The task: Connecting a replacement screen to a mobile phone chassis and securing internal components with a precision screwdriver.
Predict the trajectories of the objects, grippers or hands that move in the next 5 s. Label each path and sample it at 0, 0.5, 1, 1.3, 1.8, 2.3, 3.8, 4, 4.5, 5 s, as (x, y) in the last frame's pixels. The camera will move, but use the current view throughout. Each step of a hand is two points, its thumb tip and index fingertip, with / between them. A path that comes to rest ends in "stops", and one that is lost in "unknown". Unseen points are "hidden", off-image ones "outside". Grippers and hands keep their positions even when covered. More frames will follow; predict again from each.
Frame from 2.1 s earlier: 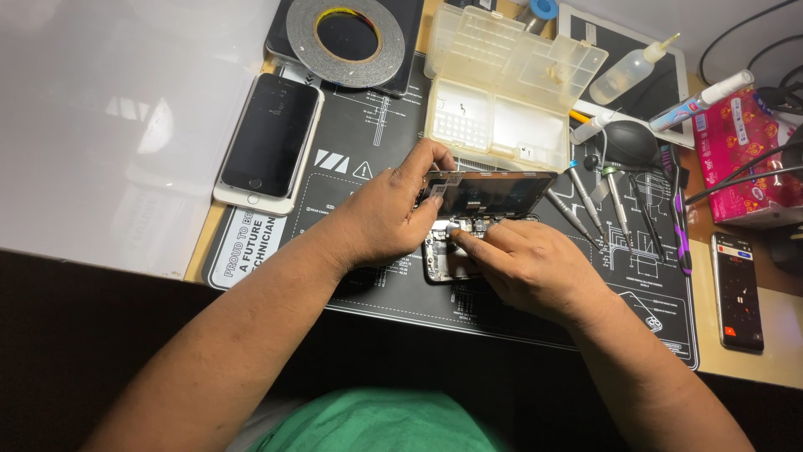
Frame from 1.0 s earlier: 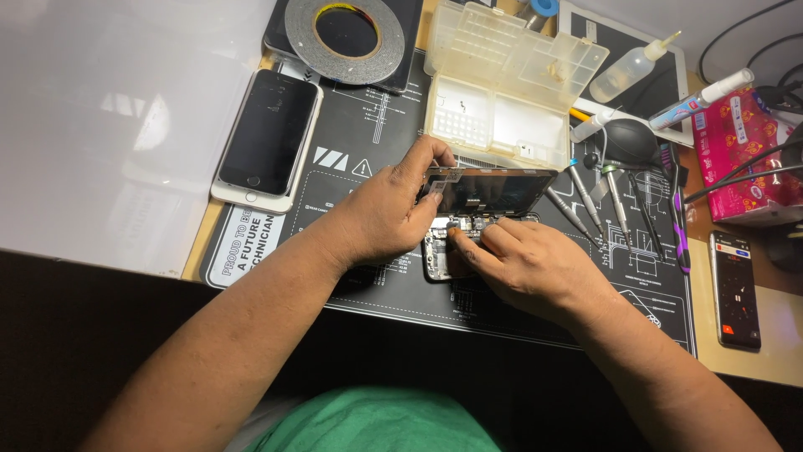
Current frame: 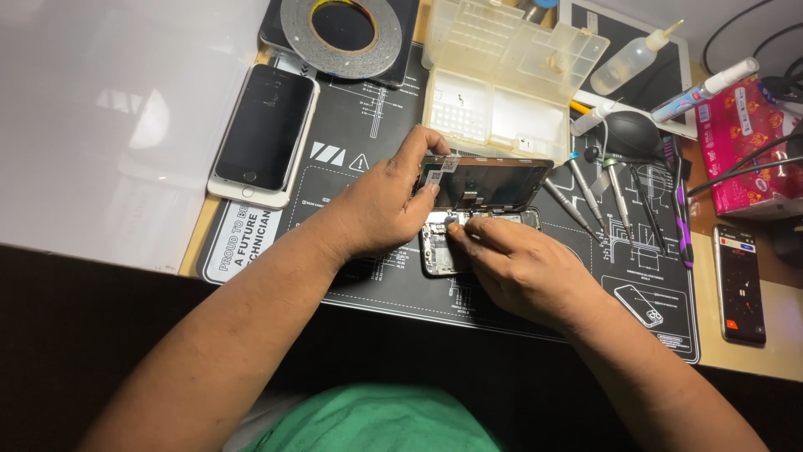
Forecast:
left hand: (426, 191)/(443, 160) (427, 193)/(444, 161) (427, 192)/(444, 162) (424, 192)/(443, 161) (424, 192)/(443, 163) (425, 193)/(444, 164) (446, 195)/(464, 168) stops
right hand: (474, 250)/(461, 239) (472, 248)/(458, 231) (473, 246)/(453, 229) (477, 246)/(455, 233) (481, 248)/(450, 229) (482, 248)/(450, 232) (499, 239)/(477, 222) (492, 239)/(470, 225) stops

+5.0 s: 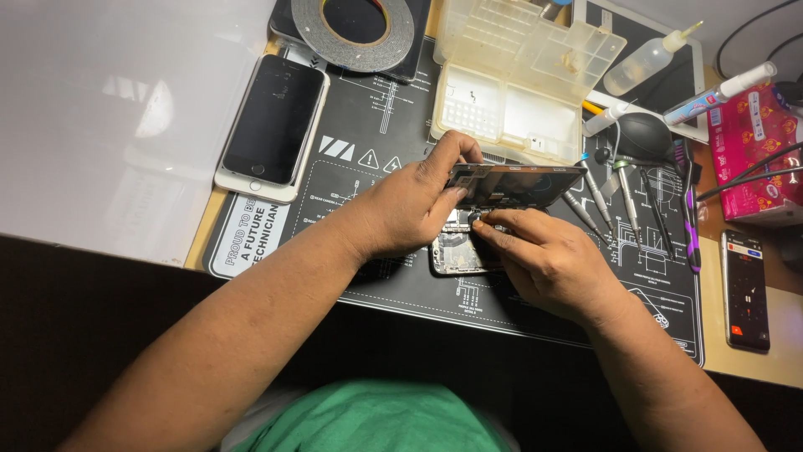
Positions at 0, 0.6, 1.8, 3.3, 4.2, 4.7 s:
right hand: (503, 239)/(475, 228) (498, 239)/(479, 228) (489, 243)/(477, 236) (523, 246)/(505, 230) (525, 243)/(501, 231) (517, 246)/(503, 233)

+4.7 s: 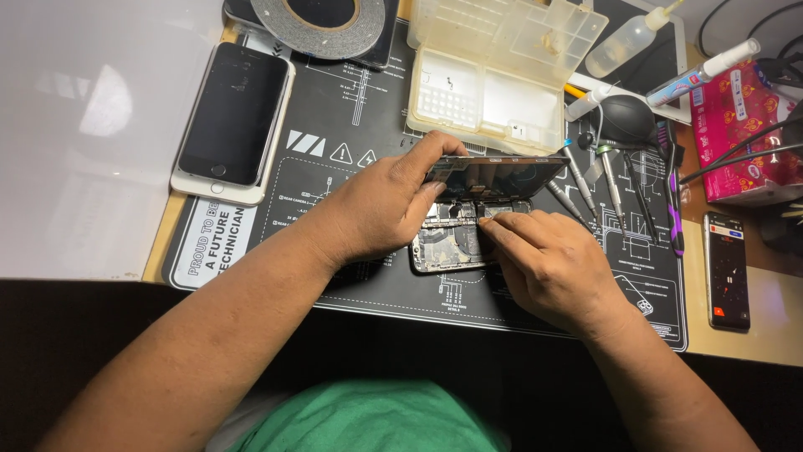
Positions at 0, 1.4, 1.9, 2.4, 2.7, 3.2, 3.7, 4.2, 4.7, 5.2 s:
phone with cracked screen: (477, 215) (491, 234) (479, 234) (486, 227) (483, 223) (470, 211) (472, 214) (478, 217) (463, 220) (472, 208)
left hand: (433, 190)/(459, 161) (443, 278)/(457, 225) (441, 288)/(428, 200) (436, 269)/(463, 172) (428, 252)/(463, 176) (434, 269)/(455, 154) (426, 258)/(448, 166) (439, 267)/(457, 163) (418, 223)/(441, 165) (430, 214)/(462, 151)

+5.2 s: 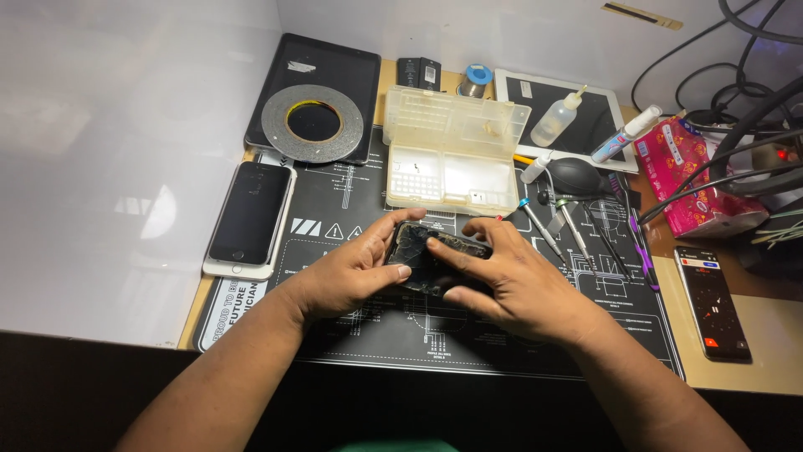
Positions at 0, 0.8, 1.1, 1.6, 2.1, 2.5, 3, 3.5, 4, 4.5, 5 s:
phone with cracked screen: (435, 261) (428, 243) (433, 249) (441, 248) (445, 250) (428, 249) (475, 250) (446, 234) (442, 254) (438, 253) (444, 257)
left hand: (401, 270)/(423, 218) (388, 252)/(411, 239) (390, 253)/(417, 240) (424, 250)/(429, 237) (422, 248)/(432, 240) (393, 251)/(406, 235) (426, 264)/(430, 251) (440, 278)/(430, 219) (426, 256)/(439, 246) (421, 255)/(434, 246) (398, 261)/(424, 249)
right hand: (447, 293)/(431, 242) (505, 251)/(480, 227) (503, 253)/(479, 242) (491, 249)/(473, 244) (482, 248)/(472, 242) (484, 251)/(473, 244) (476, 276)/(465, 265) (490, 247)/(472, 232) (465, 256)/(451, 239) (461, 256)/(447, 242) (500, 257)/(478, 245)

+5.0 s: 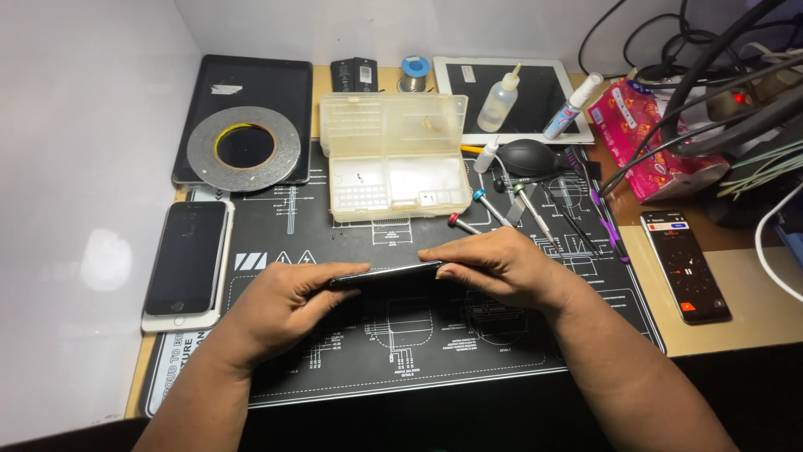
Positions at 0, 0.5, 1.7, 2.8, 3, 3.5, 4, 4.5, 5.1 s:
phone with cracked screen: (389, 274) (395, 268) (285, 279) (302, 278) (304, 279) (313, 276) (322, 272) stops
black-capped precision screwdriver: (523, 182) (523, 182) (512, 178) (577, 171) (557, 184) (580, 241) (568, 240) (548, 246) (535, 285)
left hand: (341, 286)/(368, 269) (319, 288)/(347, 265) (246, 219)/(284, 229) (273, 224)/(301, 237) (276, 225)/(304, 237) (287, 228)/(312, 231) (309, 232)/(322, 214) (312, 240)/(324, 213) (315, 241)/(324, 214)
right hand: (446, 265)/(422, 256) (457, 269)/(429, 260) (507, 183)/(504, 168) (590, 140)/(576, 145) (539, 187)/(541, 185) (567, 249)/(568, 256) (567, 247)/(562, 242) (552, 251)/(538, 242) (538, 289)/(518, 267)

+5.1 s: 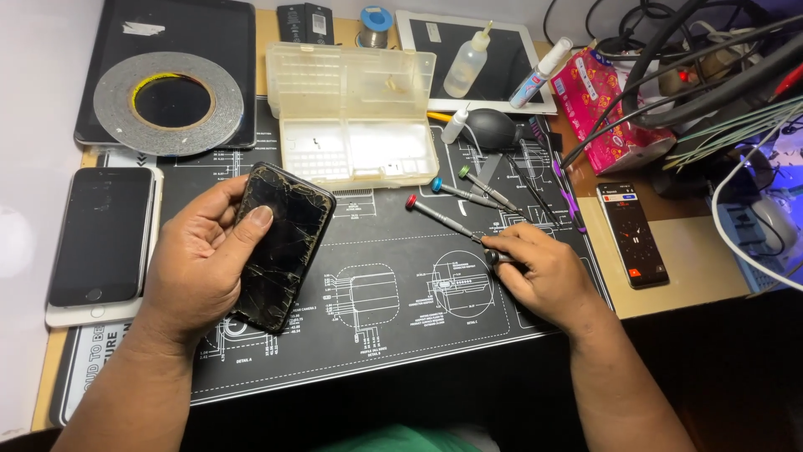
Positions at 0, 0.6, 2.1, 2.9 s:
phone with cracked screen: (281, 246) (325, 255) (330, 259) (331, 259)
black-capped precision screwdriver: (502, 257) (504, 237) (555, 200) (535, 190)
left hand: (268, 213)/(278, 183) (319, 241)/(311, 196) (321, 250)/(317, 209) (322, 252)/(318, 209)
right hand: (504, 261)/(485, 240) (498, 241)/(485, 237) (541, 199)/(532, 188) (535, 199)/(540, 199)

